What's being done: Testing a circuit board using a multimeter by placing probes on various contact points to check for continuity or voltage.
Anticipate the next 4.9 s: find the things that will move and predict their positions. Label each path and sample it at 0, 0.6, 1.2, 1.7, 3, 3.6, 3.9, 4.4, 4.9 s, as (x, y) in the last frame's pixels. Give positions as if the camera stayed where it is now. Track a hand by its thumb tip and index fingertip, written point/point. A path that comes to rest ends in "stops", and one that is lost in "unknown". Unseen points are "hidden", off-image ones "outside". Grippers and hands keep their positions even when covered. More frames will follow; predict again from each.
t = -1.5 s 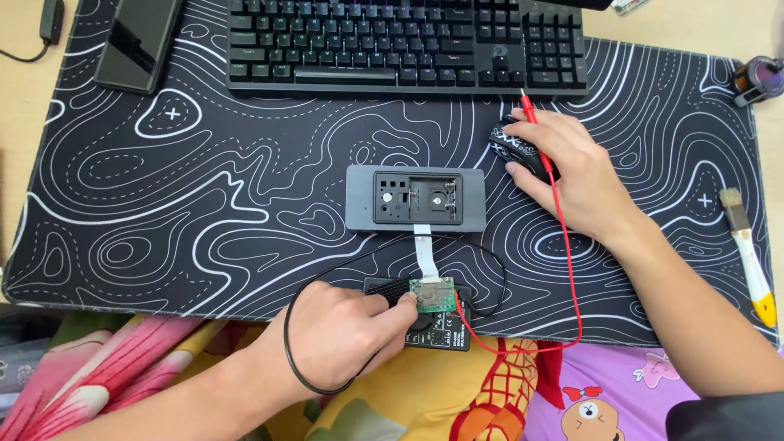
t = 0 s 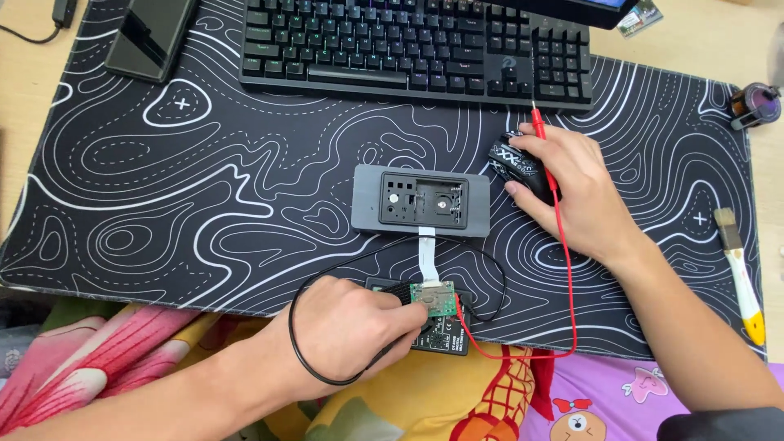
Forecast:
red multimeter probe: (544, 147) (485, 291) (473, 297) (471, 297) (483, 297) (488, 301) stops
black multimeter probe: (387, 348) (388, 334) (387, 333) (381, 320) stops
left hand: (410, 323)/(393, 330) (414, 326)/(389, 325) (415, 325)/(389, 328) (413, 315)/(407, 324) (414, 316)/(406, 323) (416, 319)/(410, 321) (417, 318)/(414, 317) stops
right hand: (509, 188)/(513, 142) (476, 302)/(459, 292) (466, 305)/(447, 298) (465, 304)/(447, 297) (473, 300)/(458, 295) (468, 304)/(459, 299) (469, 308)/(454, 298) (472, 307)/(460, 297) (468, 313)/(452, 298)

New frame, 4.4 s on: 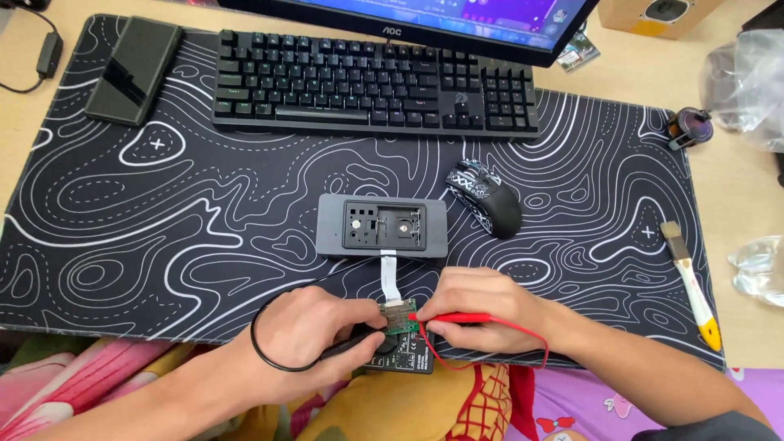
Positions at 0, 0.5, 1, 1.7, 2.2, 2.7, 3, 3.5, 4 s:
red multimeter probe: (451, 317) (447, 320) (480, 260) (494, 183) stops
right hand: (430, 326)/(419, 316) (428, 331)/(412, 317) (472, 279)/(452, 269) (467, 206)/(467, 180) (469, 208)/(467, 176) (470, 207)/(469, 178) stops

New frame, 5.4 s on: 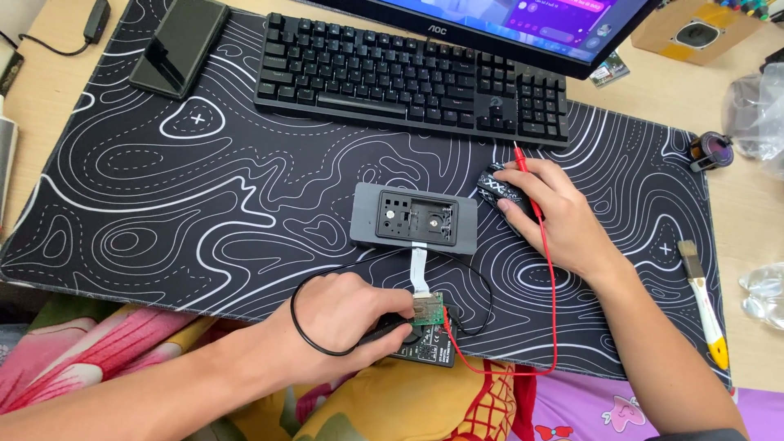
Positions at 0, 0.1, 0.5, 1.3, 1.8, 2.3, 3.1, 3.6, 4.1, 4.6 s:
red multimeter probe: (529, 181) (529, 182) (528, 182) (521, 186) (527, 179) (485, 294) (468, 310) stops
right hand: (502, 204)/(496, 176) (501, 205)/(497, 176) (501, 206)/(497, 176) (499, 208)/(491, 182) (500, 205)/(496, 172) (474, 303)/(450, 285) (450, 322)/(444, 312) (458, 317)/(452, 304) stops

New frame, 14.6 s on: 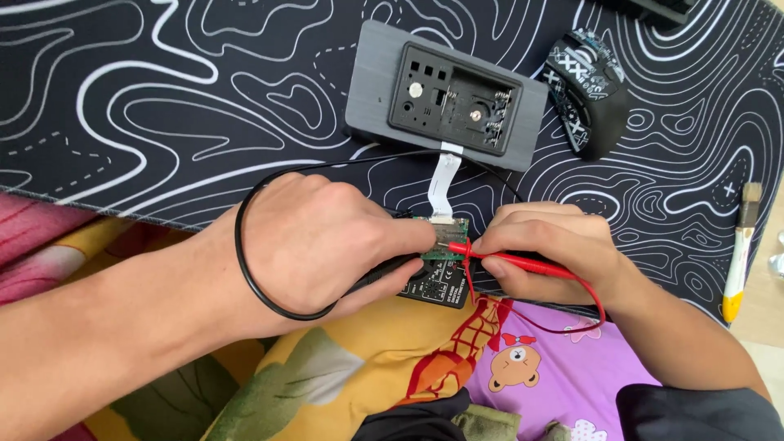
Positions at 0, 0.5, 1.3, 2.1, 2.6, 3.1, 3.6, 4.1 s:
red multimeter probe: (507, 258) (508, 256) (513, 248) (505, 241) (499, 244) (523, 242) (513, 255) (515, 258)
black multimeter probe: (381, 271) (381, 270) (381, 270) (372, 268) (362, 268) (354, 259) (357, 266) (361, 270)
left hand: (410, 260)/(387, 252) (408, 263)/(389, 251) (408, 262)/(391, 251) (408, 261)/(403, 252) (412, 267)/(425, 251) (388, 267)/(411, 236) (398, 272)/(414, 247) (403, 271)/(419, 249)
right hand: (484, 260)/(479, 245) (485, 254)/(484, 241) (486, 253)/(483, 237) (483, 244)/(474, 231) (482, 250)/(464, 233) (512, 258)/(487, 233) (503, 271)/(480, 247) (503, 272)/(480, 247)

